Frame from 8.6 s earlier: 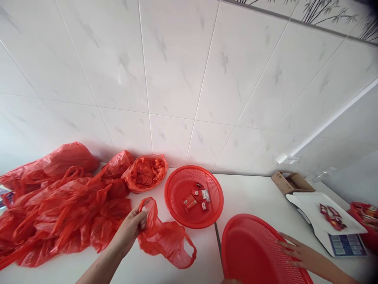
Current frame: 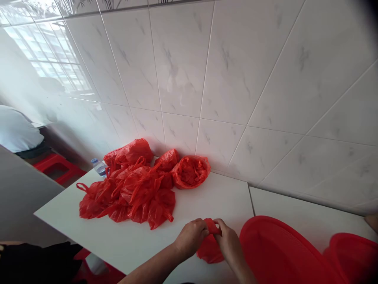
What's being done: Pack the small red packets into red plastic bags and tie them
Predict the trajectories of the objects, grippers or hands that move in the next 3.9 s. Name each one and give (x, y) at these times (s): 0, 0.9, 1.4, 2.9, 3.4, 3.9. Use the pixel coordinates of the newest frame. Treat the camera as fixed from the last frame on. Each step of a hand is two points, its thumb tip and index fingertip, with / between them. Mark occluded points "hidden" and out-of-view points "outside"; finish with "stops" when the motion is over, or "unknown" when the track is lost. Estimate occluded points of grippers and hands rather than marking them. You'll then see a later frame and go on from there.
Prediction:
red plastic bag: (210, 245) (205, 240) (180, 249) (104, 226) stops
open red bag of spare bags: (191, 171) (191, 171) (191, 171) (192, 170) (190, 175) (188, 180)
left hand: (204, 232)/(206, 238) (192, 243)/(195, 222) (168, 242)/(172, 245) (196, 177)/(197, 165) unknown
right hand: (216, 234)/(210, 226) (230, 231)/(224, 228) (227, 239)/(225, 235) unknown

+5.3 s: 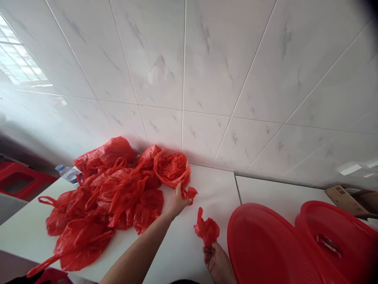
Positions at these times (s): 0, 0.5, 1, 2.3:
red plastic bag: hidden (197, 234) (198, 240) (201, 243)
twisted empty red plastic bag: (190, 194) (204, 207) stops
left hand: (190, 199)/(184, 184) (185, 210)/(186, 210) (198, 232)/(195, 216) (178, 227)/(182, 205)

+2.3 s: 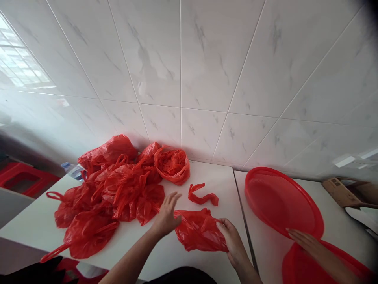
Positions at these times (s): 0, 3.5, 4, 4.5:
red plastic bag: (200, 230) (199, 207) stops
left hand: (178, 216)/(182, 196) (186, 191)/(187, 191) (187, 195)/(187, 193) (184, 201)/(179, 195)

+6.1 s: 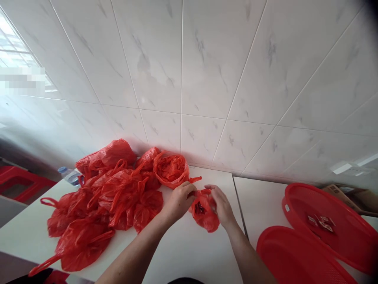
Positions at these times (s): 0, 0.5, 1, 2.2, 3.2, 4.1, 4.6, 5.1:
red plastic bag: (205, 211) (201, 226) (202, 225) (199, 218) (200, 236) stops
left hand: (197, 198)/(197, 199) (198, 211)/(200, 212) (198, 208)/(194, 210) (198, 213)/(193, 213) (194, 207)/(190, 210) (198, 218)/(201, 225) (196, 223)/(196, 226) (193, 230)/(195, 232)
right hand: (211, 190)/(205, 191) (202, 197)/(204, 211) (205, 210)/(200, 204) (204, 207)/(204, 199) (196, 222)/(192, 219) (207, 212)/(202, 219) (201, 222)/(200, 224) (202, 221)/(201, 221)

